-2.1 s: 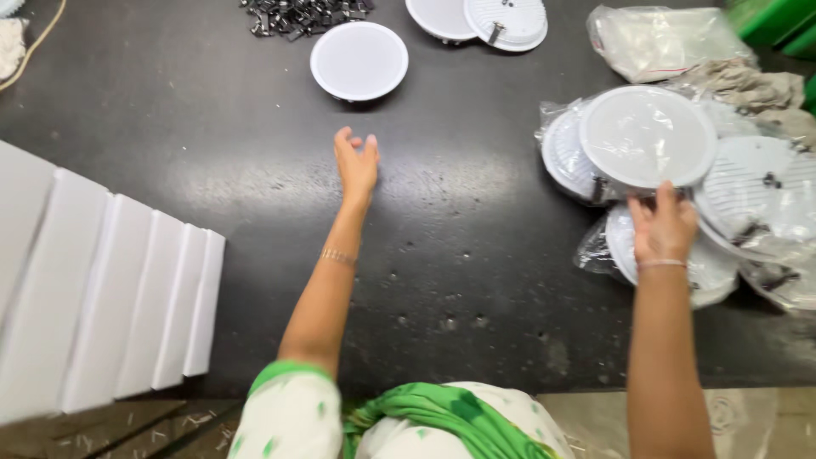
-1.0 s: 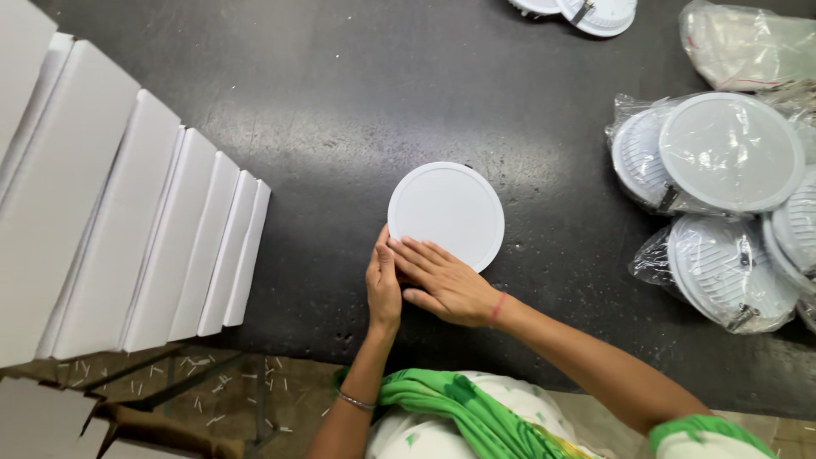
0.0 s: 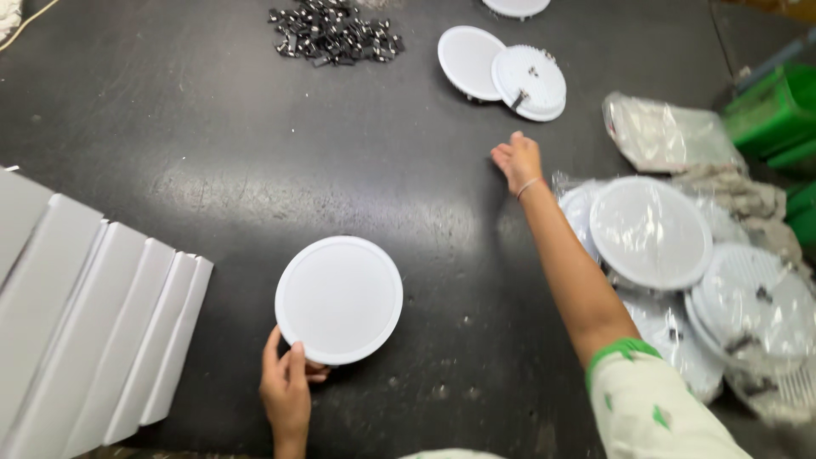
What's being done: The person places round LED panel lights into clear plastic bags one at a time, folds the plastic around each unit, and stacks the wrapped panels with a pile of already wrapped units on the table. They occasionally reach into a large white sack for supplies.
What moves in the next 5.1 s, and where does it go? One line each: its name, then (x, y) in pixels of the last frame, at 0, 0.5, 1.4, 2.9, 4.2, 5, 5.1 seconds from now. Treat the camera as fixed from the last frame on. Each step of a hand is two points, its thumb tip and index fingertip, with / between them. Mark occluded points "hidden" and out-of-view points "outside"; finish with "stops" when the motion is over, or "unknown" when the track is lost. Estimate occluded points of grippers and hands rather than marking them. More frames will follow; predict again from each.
round white LED panel: (529, 83) (521, 75) (479, 105) (505, 303) stops
round white LED panel: (472, 61) (472, 61) hidden (402, 215) (418, 197) stops
left hand: (298, 343)/(284, 323) (304, 343)/(279, 335) (306, 333)/(286, 323) (298, 333)/(297, 305) (364, 173)/(380, 189) (446, 258)/(447, 275) (447, 260)/(451, 281)
right hand: (516, 124)/(509, 128) (524, 82)/(542, 104) (487, 121)/(492, 112) (403, 250)/(403, 225) (383, 202)/(378, 168) (486, 323)/(484, 283) (466, 347)/(464, 305)

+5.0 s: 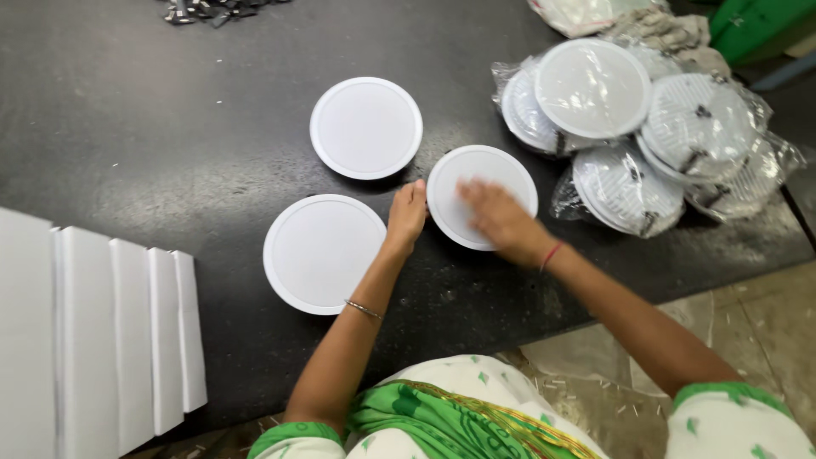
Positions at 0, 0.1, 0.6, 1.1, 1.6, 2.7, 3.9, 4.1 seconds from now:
large white sack: (625, 351) (625, 351) (625, 351) (625, 351) (646, 330) (740, 453) (665, 334) (665, 334)
left hand: (418, 180)/(425, 198) (419, 183)/(430, 202) (428, 199)/(426, 193) (407, 195)/(394, 170) (653, 373)/(669, 353) (696, 427)/(733, 385) (707, 375)/(701, 308) (714, 362)/(752, 341)
right hand: (472, 221)/(458, 186) (461, 250)/(447, 213) (457, 178)/(476, 141) (564, 322)/(597, 300) (582, 389)/(603, 369) (661, 405)/(648, 396) (785, 349)/(790, 337) (773, 324)/(777, 309)

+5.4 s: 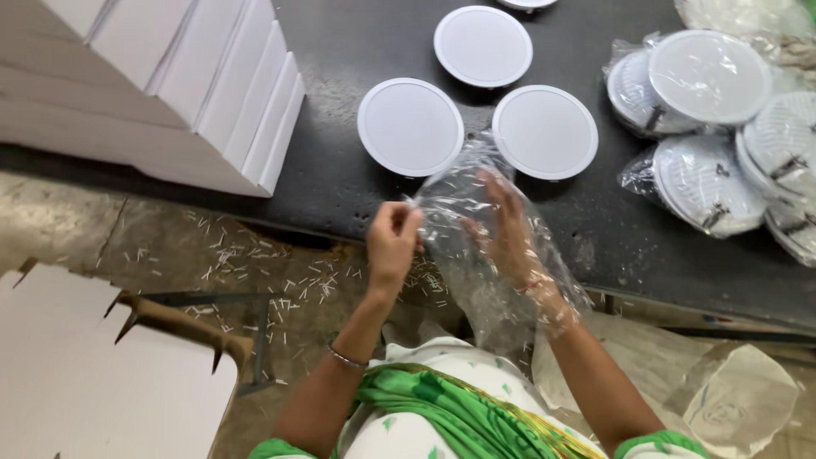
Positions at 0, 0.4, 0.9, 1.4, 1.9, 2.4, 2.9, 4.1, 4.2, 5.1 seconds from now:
round white LED panel: (544, 131) (544, 131) (544, 131) (544, 131) (546, 132) (645, 159) (678, 266) (563, 212) (558, 203) (569, 219)
clear plastic bag: (491, 242) (464, 240) (480, 245) (479, 249) (480, 236) (477, 235) (495, 221) (540, 210) (538, 203) (560, 211)
left hand: (420, 214)/(416, 214) (378, 238)/(371, 234) (394, 244)/(374, 237) (491, 222)/(468, 188) (574, 308)/(552, 241) (559, 225)/(544, 203) (591, 206)/(577, 185) (641, 256)/(644, 233) (618, 264)/(626, 236) (538, 141)/(544, 166)
right hand: (462, 218)/(491, 178) (476, 247)/(486, 196) (499, 259)/(493, 208) (554, 278)/(529, 249) (555, 175)/(545, 152) (708, 155)/(698, 155) (753, 288)/(737, 278) (591, 251)/(578, 234) (578, 245)/(566, 231) (719, 179)/(699, 174)

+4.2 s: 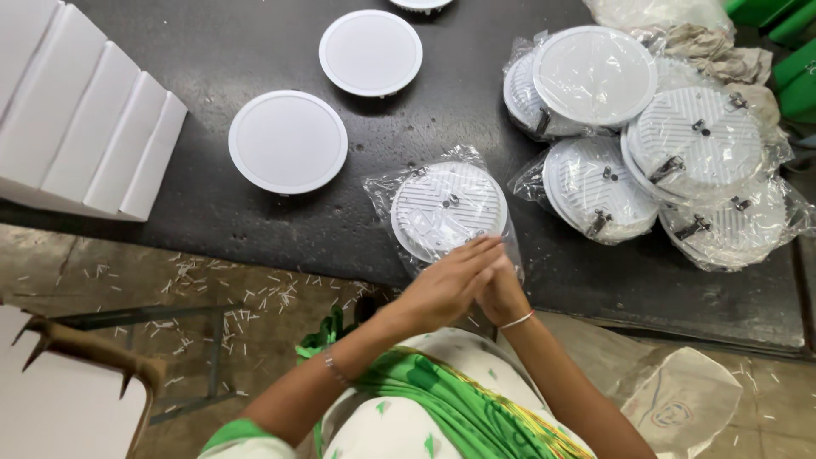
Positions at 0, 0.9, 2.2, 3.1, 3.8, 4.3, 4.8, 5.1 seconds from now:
round white LED panel: (449, 212) (435, 228) (430, 251) (422, 247) (599, 64) (591, 80) stops
large white sack: (657, 389) (657, 389) (657, 389) (657, 389) (657, 389) (657, 389) (624, 389) (579, 392)
clear plastic bag: (442, 210) (438, 216) (437, 235) (426, 242) (599, 64) (591, 80) stops
left hand: (490, 276)/(504, 245) (397, 151)/(407, 177) (453, 188)/(442, 153) (410, 199)/(436, 179) (335, 189)/(339, 161) (428, 256)/(437, 235) (599, 398)/(619, 382) (566, 374)/(573, 359)
right hand: (482, 252)/(473, 238) (582, 185)/(570, 178) (463, 200)/(464, 209) (441, 208)/(442, 201) (602, 98)/(598, 64) (712, 229)/(738, 210) (526, 410)/(537, 399) outside/(515, 448)

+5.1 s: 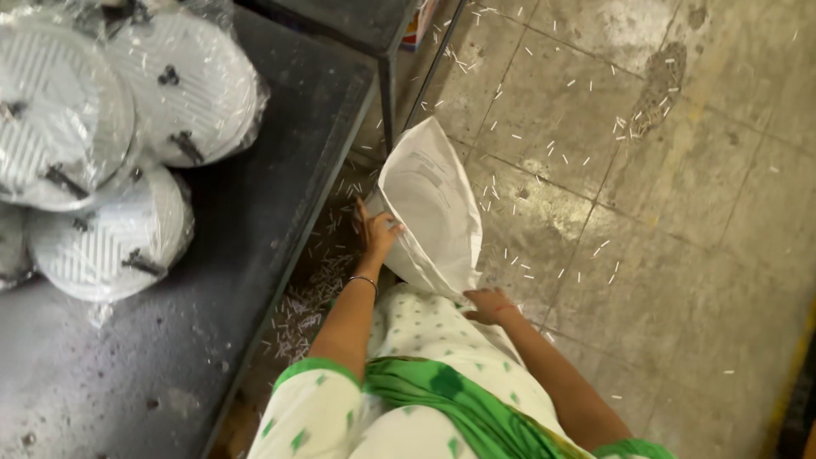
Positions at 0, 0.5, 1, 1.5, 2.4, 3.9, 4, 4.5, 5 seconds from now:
large white sack: (427, 214) (436, 237) (521, 262) (464, 182) (379, 212) (379, 212) (379, 212) hidden hidden
clear plastic bag: hidden hidden hidden hidden (386, 190) outside outside outside outside
clear plastic bag: hidden hidden hidden hidden (369, 221) outside outside outside outside
left hand: (405, 225)/(394, 212) (402, 238)/(408, 209) (433, 263)/(437, 200) (370, 225)/(356, 183) (309, 251)/(316, 214) outside outside outside outside
right hand: (459, 316)/(459, 290) (474, 284)/(474, 283) (460, 205)/(459, 197) (431, 162)/(426, 163) (448, 158)/(441, 141) (195, 367)/(181, 388) (217, 378)/(203, 399) (177, 392)/(170, 399) outside

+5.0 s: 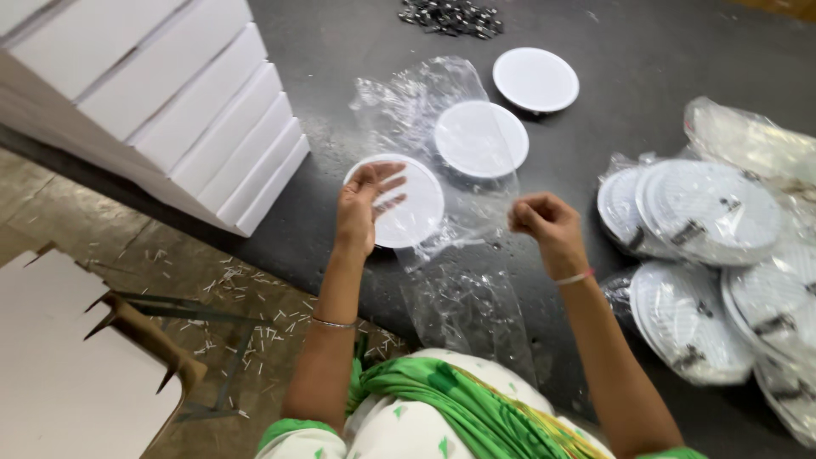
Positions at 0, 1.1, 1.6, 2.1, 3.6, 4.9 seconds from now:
round white LED panel: (394, 200) (394, 200) (394, 200) (394, 200) (533, 255) (460, 242)
clear plastic bag: (433, 153) (446, 174) (425, 128) (444, 181) (404, 196) (413, 220)
left hand: (368, 162)/(390, 163) (367, 166)/(376, 152) (409, 144)/(462, 89) (464, 276)/(509, 228) (439, 229)/(462, 179) (476, 286)/(493, 228)
right hand: (518, 207)/(515, 205) (535, 169)/(535, 167) (532, 170)/(535, 157) (405, 177)/(446, 116) (599, 291)/(591, 269) (500, 273)/(495, 255)

